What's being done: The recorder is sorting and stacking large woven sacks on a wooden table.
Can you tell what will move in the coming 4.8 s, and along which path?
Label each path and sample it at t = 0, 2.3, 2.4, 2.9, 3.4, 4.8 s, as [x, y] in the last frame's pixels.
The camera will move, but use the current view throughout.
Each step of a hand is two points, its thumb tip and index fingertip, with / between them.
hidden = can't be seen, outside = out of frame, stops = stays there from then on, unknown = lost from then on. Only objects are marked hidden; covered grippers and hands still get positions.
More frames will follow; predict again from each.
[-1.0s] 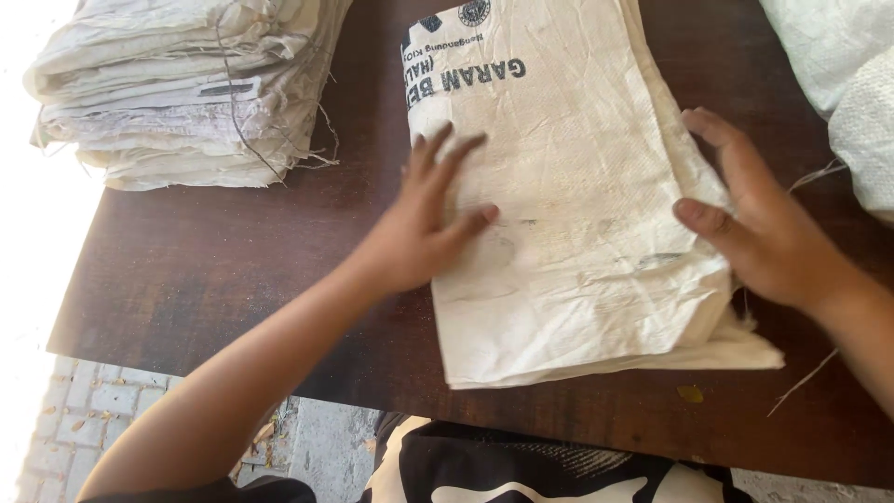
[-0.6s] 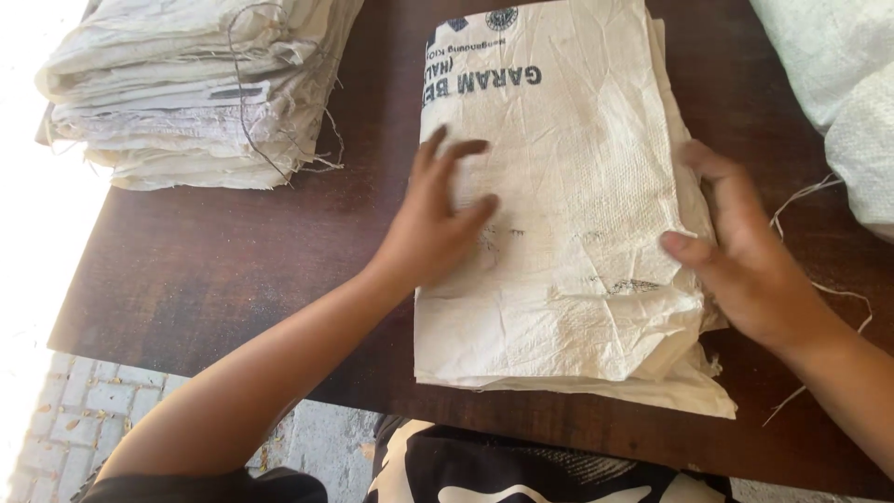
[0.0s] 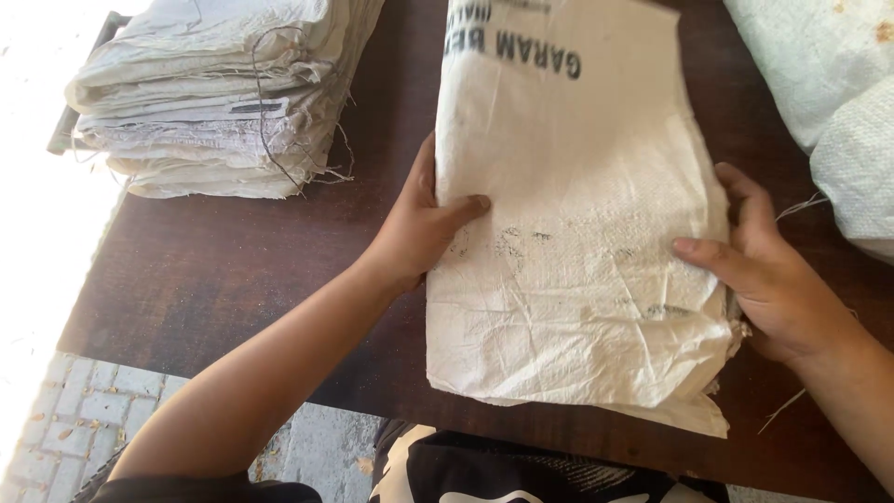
folded white sack with printed lettering: [573, 210] [203, 51] [211, 45] [209, 6] outside outside
large woven bag of rolled sacks: [858, 168] [858, 168] [858, 168] [858, 168] [858, 168] outside
left hand: [487, 201]/[457, 129] [194, 42]/[162, 32] [240, 62]/[204, 68] [248, 73]/[212, 23] [247, 46]/[261, 9] outside
right hand: [681, 239]/[723, 181] [271, 82]/[265, 27] [282, 84]/[273, 15] [429, 208]/[402, 154] [754, 330]/[726, 278] outside

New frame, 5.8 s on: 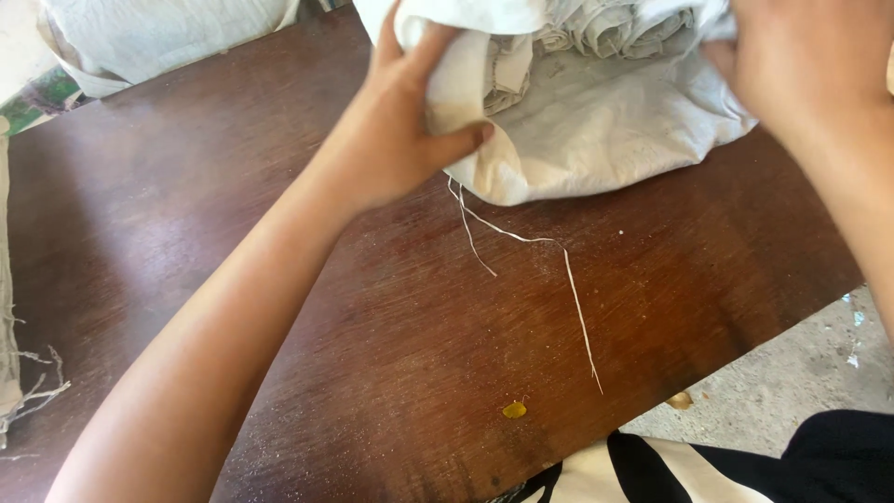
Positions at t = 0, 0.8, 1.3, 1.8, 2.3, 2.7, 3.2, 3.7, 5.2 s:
plain white woven sack: hidden [527, 146] [300, 267] [264, 279] [283, 291] [285, 277] [288, 274] [289, 269] [248, 210]
large woven bag of rolled sacks: [587, 98] [516, 137] [465, 165] stops
left hand: [482, 127]/outside [501, 199]/[469, 54] [185, 165]/[202, 140] [106, 227]/[151, 212] [107, 285]/outside [77, 296]/[3, 249] [50, 305]/[9, 270] [77, 301]/outside [412, 415]/[403, 353]
right hand: [704, 76]/[733, 9] [536, 235]/[551, 108] [205, 138]/[224, 89] [340, 277]/[359, 159] [397, 255]/[372, 219] [449, 248]/[447, 194] [470, 222]/[467, 191] [449, 220]/[454, 191] [380, 50]/[388, 66]

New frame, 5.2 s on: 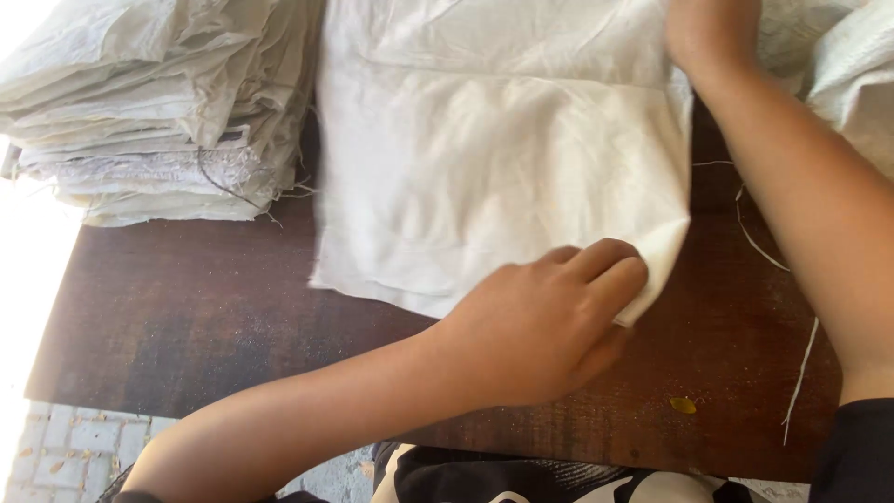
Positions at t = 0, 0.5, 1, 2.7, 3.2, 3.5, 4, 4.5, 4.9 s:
plain white woven sack: [503, 105] [518, 125] [538, 161] [626, 189] stops
plain white woven sack: hidden hidden hidden hidden hidden hidden outside [684, 123] [549, 144]
large woven bag of rolled sacks: [855, 84] [855, 84] [855, 84] outside outside outside outside outside outside
left hand: [617, 342]/[626, 286] [444, 193]/[432, 132] [460, 269]/[448, 183] outside outside outside outside [589, 34]/[608, 1] [483, 132]/[515, 120]
right hand: outside/[685, 9] [574, 224]/[573, 135] [631, 290]/[607, 191] unknown

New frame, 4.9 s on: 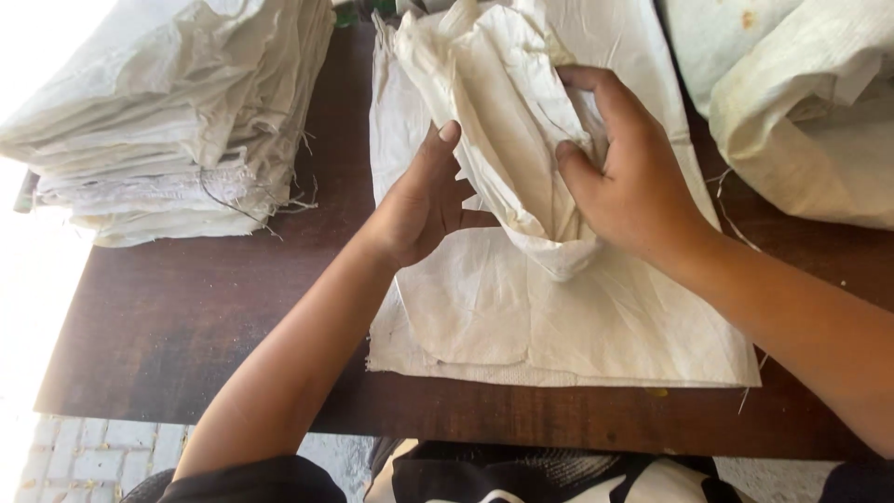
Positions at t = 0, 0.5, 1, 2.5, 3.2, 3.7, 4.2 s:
plain white woven sack: [510, 133] [475, 150] [512, 151] [535, 66] [541, 167] [542, 181] [542, 181]
left hand: [442, 118]/[480, 113] [427, 168]/[443, 137] [375, 178]/[401, 172] [375, 16]/outside [374, 36]/[370, 8] unknown
right hand: [547, 148]/[548, 71] [534, 255]/[528, 136] [655, 145]/[666, 79] [770, 82]/[751, 90] [724, 225]/[713, 236] [717, 239]/[702, 239] [645, 294]/[637, 194]

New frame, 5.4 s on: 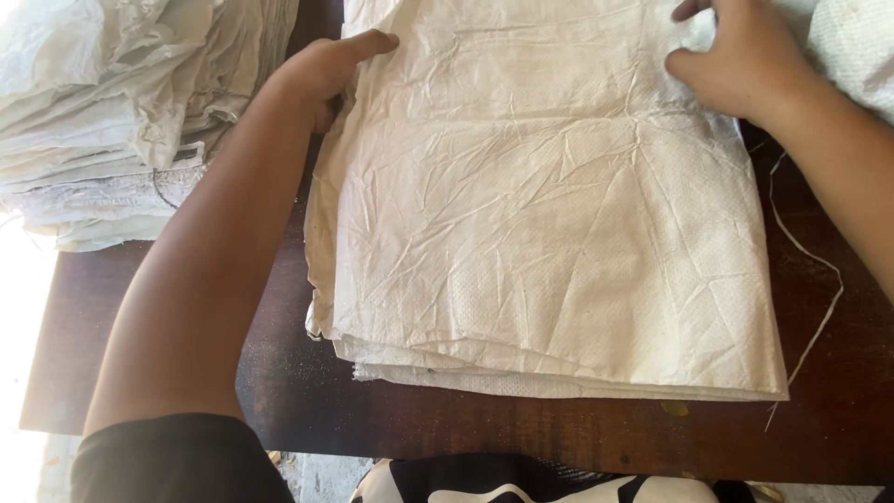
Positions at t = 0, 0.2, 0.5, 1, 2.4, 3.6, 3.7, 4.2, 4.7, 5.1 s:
plain white woven sack: [503, 387] [499, 390] [493, 394] [495, 317] [525, 223] [527, 146] [525, 145] [526, 149] [532, 124] [511, 145]
plain white woven sack: [538, 147] [535, 149] [530, 149] [535, 102] hidden hidden hidden hidden hidden hidden
left hand: [390, 48]/[347, 49] [396, 54]/[392, 66] [384, 59]/[378, 24] [350, 16]/outside [482, 339]/[501, 239] [397, 166]/[436, 139] [400, 164]/[426, 137] [441, 144]/[388, 103] [436, 122]/[414, 126] [436, 158]/[435, 157]
right hand: [674, 66]/[689, 20] [687, 37]/[708, 5] [688, 27]/[683, 20] unknown

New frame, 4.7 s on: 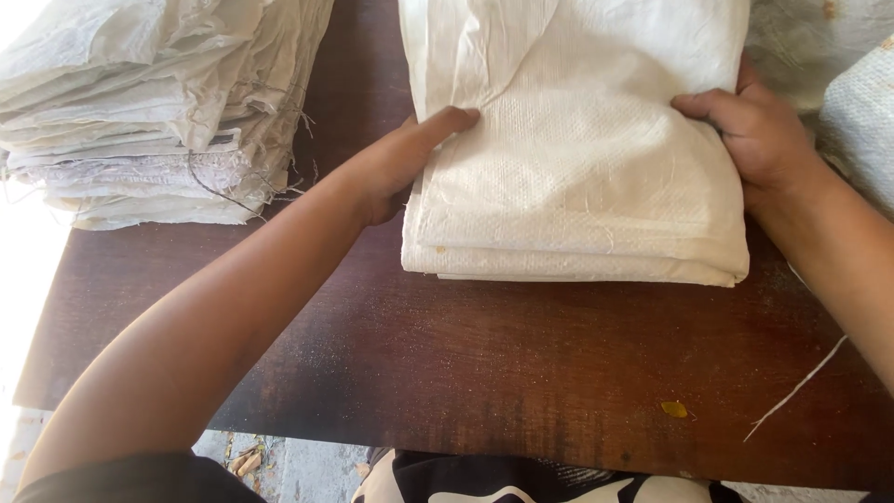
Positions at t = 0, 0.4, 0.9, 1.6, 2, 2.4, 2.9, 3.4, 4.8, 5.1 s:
plain white woven sack: [576, 126] [551, 146] [548, 153] outside outside [147, 7] [163, 25] [154, 37] [202, 37] [195, 43]
left hand: [477, 125]/[447, 131] [472, 158]/[465, 160] [458, 229]/[394, 156] outside outside [114, 21]/outside [107, 59]/[83, 25] [69, 92]/[49, 98] [110, 97]/[123, 132] [88, 89]/[117, 126]
right hand: [680, 110]/[688, 44] [655, 134]/[677, 95] [645, 248]/[689, 160] outside outside [202, 62]/outside [255, 193]/[191, 62] [243, 188]/[191, 64] [254, 68]/[327, 54] [273, 68]/[265, 110]

